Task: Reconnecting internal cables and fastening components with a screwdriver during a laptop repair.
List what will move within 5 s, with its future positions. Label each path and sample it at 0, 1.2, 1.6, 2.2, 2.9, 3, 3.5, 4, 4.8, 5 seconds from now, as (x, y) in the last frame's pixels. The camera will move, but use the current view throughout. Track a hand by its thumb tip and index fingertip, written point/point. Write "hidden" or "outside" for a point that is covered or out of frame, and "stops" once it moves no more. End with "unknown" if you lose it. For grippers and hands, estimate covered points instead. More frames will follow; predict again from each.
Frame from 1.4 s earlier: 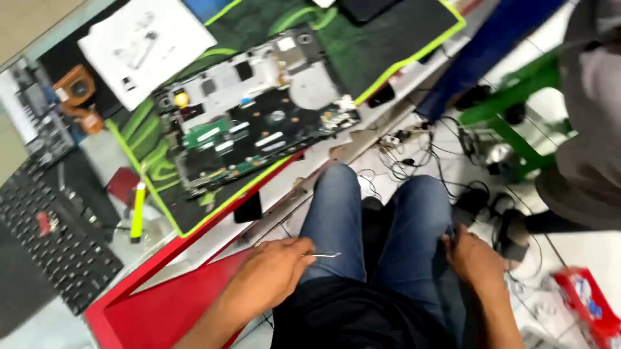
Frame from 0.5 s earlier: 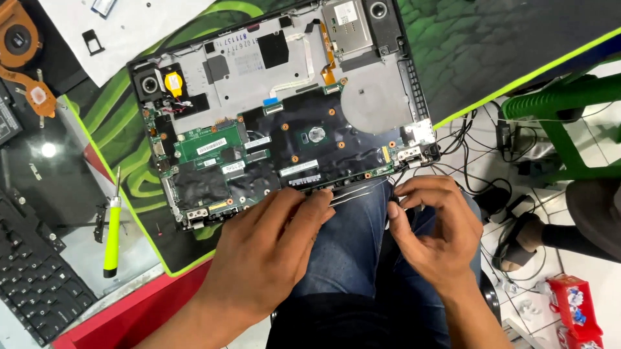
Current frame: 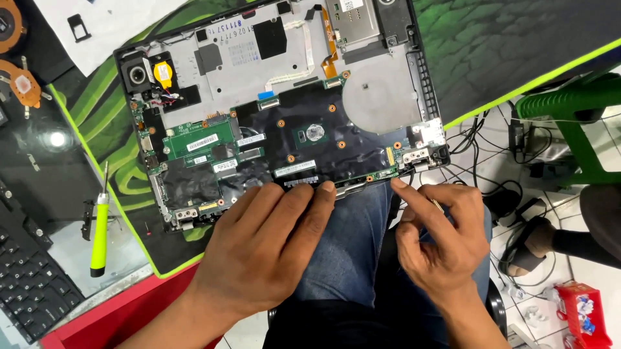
curved metal tweezers: (342, 192) (343, 189) (338, 193) (343, 183) (347, 190) (352, 187) (351, 179) (336, 178) (341, 179) (344, 180)
thin black cable with connector: (419, 189) (413, 186) (414, 188) (410, 190) (406, 195) (405, 196) (402, 204) (403, 191) (409, 191) (409, 190)
left hand: (317, 211)/(328, 186) (337, 213)/(333, 193) (315, 212)/(333, 200) (322, 217)/(333, 194) (328, 212)/(337, 199) (325, 210)/(350, 196) (338, 206)/(341, 187) (314, 204)/(325, 185) (326, 196)/(331, 183) (328, 198)/(335, 185)
right hand: (426, 209)/(399, 184) (421, 209)/(392, 181) (424, 213)/(400, 182) (420, 212)/(391, 184) (391, 212)/(387, 214) (382, 214)/(379, 206) (359, 234)/(357, 252) (384, 204)/(385, 175) (387, 213)/(393, 183) (391, 207)/(392, 184)

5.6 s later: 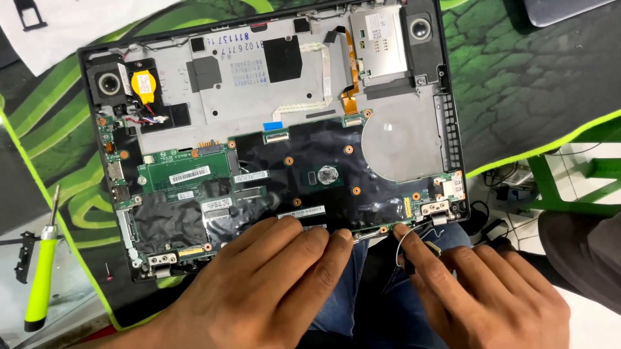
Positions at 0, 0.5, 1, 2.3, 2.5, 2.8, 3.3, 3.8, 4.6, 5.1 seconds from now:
thin black cable with connector: (424, 242) (417, 252) (413, 256) (384, 258) (382, 258) (400, 263) (393, 261) stops
left hand: (326, 271)/(344, 236) (341, 263)/(347, 246) (336, 265)/(346, 241) (330, 290)/(350, 244) (329, 298)/(347, 243) (333, 284)/(345, 249) (327, 286)/(343, 247) (349, 262)/(334, 264) (348, 269)/(345, 253) (341, 280)/(345, 253)
right hand: (414, 260)/(402, 225) (404, 268)/(395, 230) (456, 245)/(407, 261) (386, 234)/(385, 217) (390, 237)/(390, 216) (406, 238)/(423, 267) (397, 233)/(411, 255) (399, 233)/(425, 262) (405, 233)/(419, 259) (402, 234)/(414, 259)

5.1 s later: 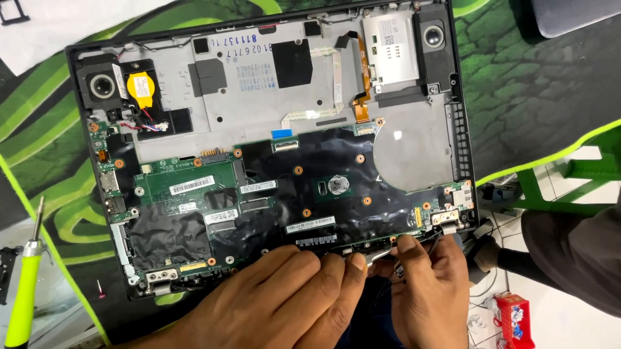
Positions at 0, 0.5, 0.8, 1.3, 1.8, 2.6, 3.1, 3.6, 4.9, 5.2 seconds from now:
curved metal tweezers: (373, 256) (372, 253) (369, 253) (372, 254) (370, 253) (372, 248) (377, 266) (379, 255) (495, 268) (487, 263)
laptop motherboard with black film: (302, 200) (302, 200) (302, 200) (302, 200) (302, 200) (302, 200) (302, 200) (302, 200) (304, 213) (301, 209)
thin black cable with connector: (400, 268) (398, 269) (399, 271) (413, 270) (427, 269) (424, 268) (422, 265) (419, 240) (417, 251) (417, 250)
left hand: (359, 290)/(362, 262) (352, 278)/(361, 259) (351, 274)/(360, 258) (358, 261)/(329, 296) (360, 254)/(340, 272) (363, 252)/(342, 258) (368, 272)/(356, 270) (343, 254)/(347, 253) (366, 229)/(441, 244) (379, 236)/(439, 238)
right hand: (407, 238)/(419, 263) (410, 241)/(420, 234) (400, 245)/(414, 262) (414, 247)/(443, 282) (421, 251)/(444, 279) (420, 250)/(445, 272) (416, 256)/(433, 272) (425, 255)/(458, 225) (434, 237)/(443, 224) (438, 237)/(443, 230)

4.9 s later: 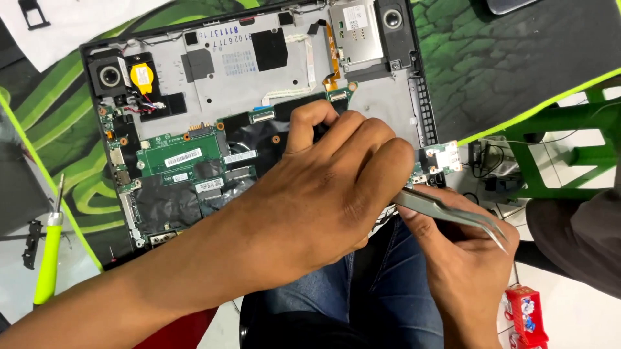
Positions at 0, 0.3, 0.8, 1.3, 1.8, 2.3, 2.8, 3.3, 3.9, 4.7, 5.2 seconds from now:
curved metal tweezers: (432, 207) (430, 207) (415, 203) (409, 208) (409, 211) (403, 216) (403, 205) (408, 203) (402, 201) (404, 192) (401, 191)
thin black cable with connector: (387, 215) (387, 214) (395, 216) (397, 221) (403, 221) (409, 200) (390, 216) (398, 220) (408, 204) (417, 207) (408, 213)
left hand: (330, 187)/(384, 188) (345, 197)/(382, 183) (356, 193)/(367, 189) (358, 197)/(368, 190) (360, 198)/(374, 186) (373, 198)/(379, 187) (373, 194)/(373, 181) (375, 202)/(377, 188) (361, 194)/(369, 183) (363, 182)/(370, 177) (362, 184)/(373, 169)
right hand: (400, 201)/(410, 190) (403, 200)/(410, 195) (412, 199)/(412, 199) (410, 202)/(410, 201) (420, 216)/(409, 213) (409, 203)/(416, 199) (399, 210)/(429, 182) (393, 231)/(421, 198) (416, 210)/(414, 193) (413, 207)/(423, 204) (429, 221)/(395, 204)

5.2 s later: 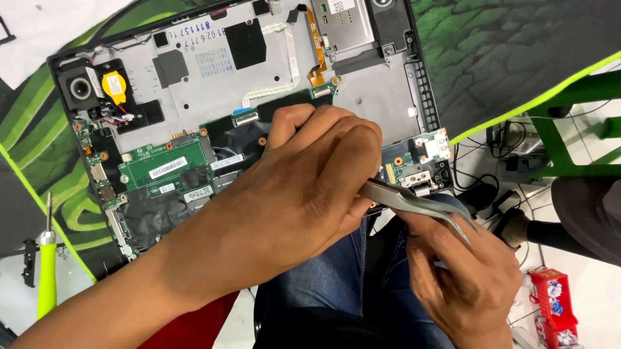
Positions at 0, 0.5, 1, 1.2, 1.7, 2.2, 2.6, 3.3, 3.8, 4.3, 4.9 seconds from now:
curved metal tweezers: (399, 199) (399, 219) (402, 213) (405, 226) (353, 222) (346, 212) (350, 216) (358, 212) (371, 210) (381, 224) (341, 220)
thin black cable with connector: (412, 215) (430, 239) (423, 229) (420, 226) (414, 216) (413, 216) (412, 214) (412, 215) (411, 206) (411, 206) (406, 208)
left hand: (357, 190)/(363, 179) (342, 173)/(347, 197) (324, 176)/(355, 194) (354, 172)/(365, 196) (318, 255)/(328, 208) (320, 229)/(327, 218) (326, 246)/(332, 228) (341, 238)/(345, 225) (410, 270)/(366, 260) (396, 258)/(373, 251) (326, 222)/(322, 237)
right hand: (437, 222)/(398, 206) (425, 217)/(411, 204) (427, 218)/(414, 238) (413, 217)/(399, 206) (439, 219)/(421, 203) (441, 212)/(421, 202) (443, 213)/(421, 200) (441, 215)/(418, 201) (422, 216)/(398, 211) (420, 221)/(393, 208) (418, 216)/(383, 205)

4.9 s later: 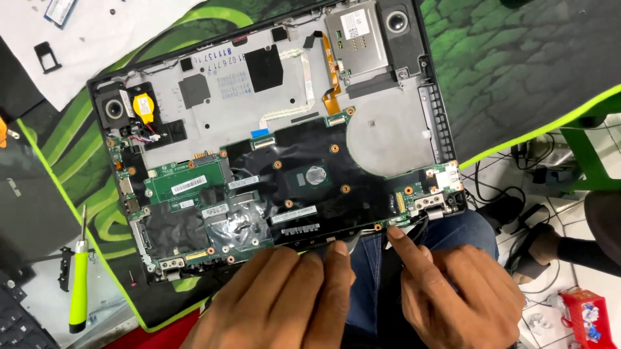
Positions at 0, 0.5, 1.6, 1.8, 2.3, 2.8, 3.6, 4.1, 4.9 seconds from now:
left hand: (337, 245)/(334, 259) (351, 267)/(343, 274) (340, 274)/(344, 256) (340, 272)/(346, 247) (345, 265)/(344, 257) (344, 269)/(342, 250) (357, 261)/(328, 275) (359, 271)/(344, 266) (361, 275)/(356, 265)
right hand: (431, 240)/(396, 227) (440, 244)/(397, 229) (425, 241)/(393, 224) (426, 243)/(395, 224) (437, 239)/(387, 223) (439, 236)/(390, 227) (445, 235)/(397, 217) (435, 239)/(396, 221) (438, 237)/(398, 221)

